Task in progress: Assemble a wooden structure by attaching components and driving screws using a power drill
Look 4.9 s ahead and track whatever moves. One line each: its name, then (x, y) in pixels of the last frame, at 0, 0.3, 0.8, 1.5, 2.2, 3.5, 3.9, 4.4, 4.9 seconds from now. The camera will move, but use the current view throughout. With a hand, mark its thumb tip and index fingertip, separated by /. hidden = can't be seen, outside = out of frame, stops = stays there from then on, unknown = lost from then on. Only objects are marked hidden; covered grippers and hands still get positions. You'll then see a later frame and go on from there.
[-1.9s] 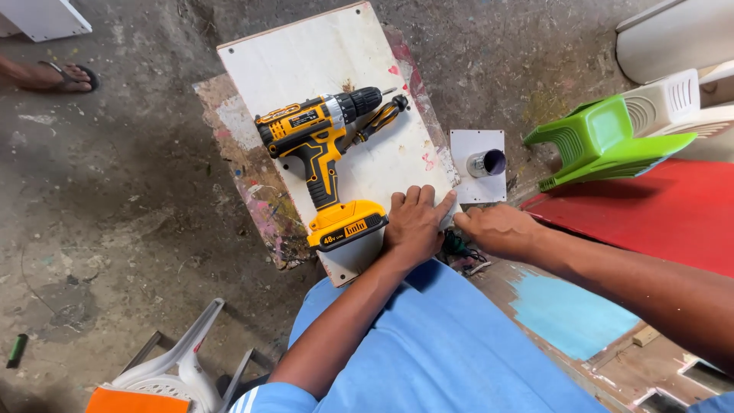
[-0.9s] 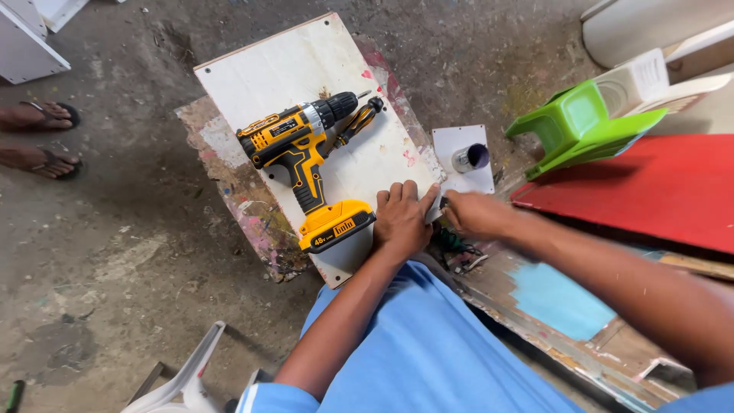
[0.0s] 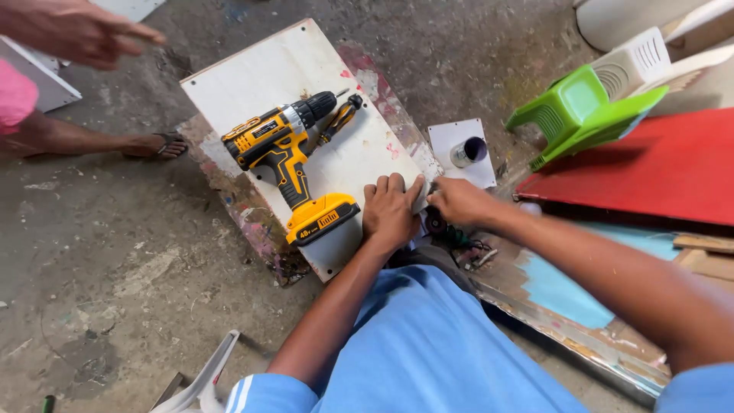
yellow and black cordless drill: (284, 155) (284, 155) (284, 155) (284, 155) (478, 75) (554, 235) (543, 225) (562, 200) (544, 188)
putty knife with wooden handle: (432, 192) (505, 227) (444, 175) (362, 180) stops
left hand: (417, 218)/(421, 178) (422, 213)/(437, 188) (442, 219)/(438, 203) (327, 182)/(276, 196) (490, 146)/(460, 108) (440, 183)/(447, 180) (436, 181)/(443, 179) (441, 184)/(442, 185) (434, 196)/(438, 193)
right hand: (428, 196)/(437, 193) (489, 172)/(482, 189) (422, 154)/(422, 142) (397, 128)/(385, 124) (445, 76)/(447, 85) (531, 247)/(531, 225) (523, 241)/(520, 222) (543, 218)/(540, 217) (526, 210)/(525, 207)

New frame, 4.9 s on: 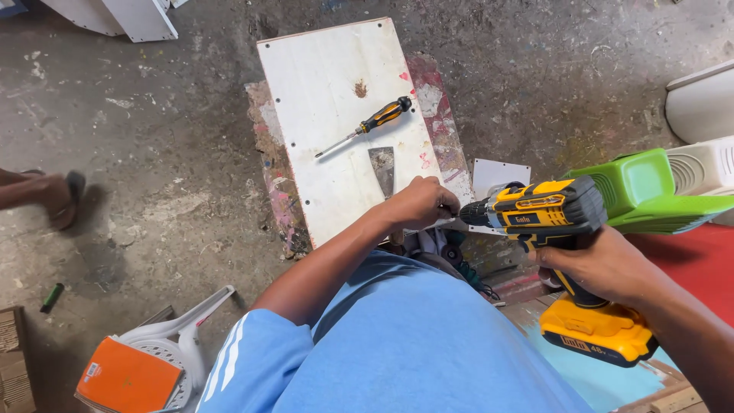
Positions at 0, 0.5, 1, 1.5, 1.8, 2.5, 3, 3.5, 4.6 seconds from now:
yellow and black cordless drill: (556, 239) (518, 244) (507, 222) (511, 217) (508, 222) (495, 227) (509, 226) (485, 223) (570, 235)
left hand: (450, 217)/(455, 216) (445, 216)/(453, 219) (447, 191)/(451, 168) (447, 192)/(442, 185) (447, 187)/(443, 182) (449, 196)/(443, 184) (439, 181)/(445, 184) (438, 182)/(441, 184) (454, 185)/(454, 171)
right hand: (532, 256)/(533, 254) (531, 276)/(525, 265) (509, 257)/(477, 227) (514, 252)/(482, 221) (513, 258)/(482, 226) (503, 267)/(473, 233) (511, 257)/(487, 237) (478, 248)/(460, 215) (553, 261)/(551, 229)

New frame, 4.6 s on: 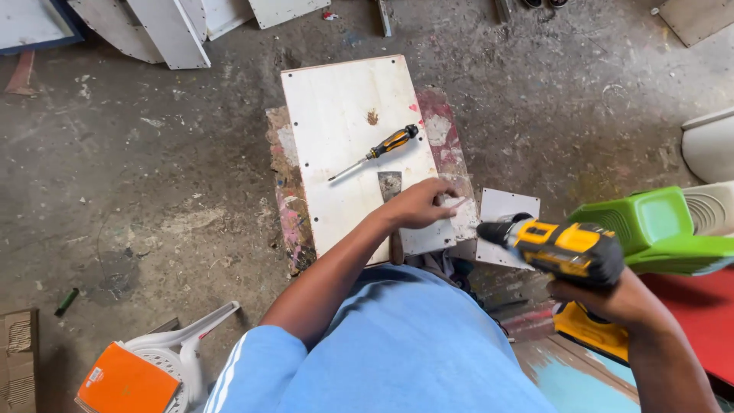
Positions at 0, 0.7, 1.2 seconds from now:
yellow and black cordless drill: (568, 264) (537, 244) (533, 248)
left hand: (457, 211)/(457, 198) (443, 210)/(459, 210) (441, 224)/(463, 216)
right hand: (553, 291)/(551, 259) (536, 280)/(520, 249) (540, 280)/(517, 250)

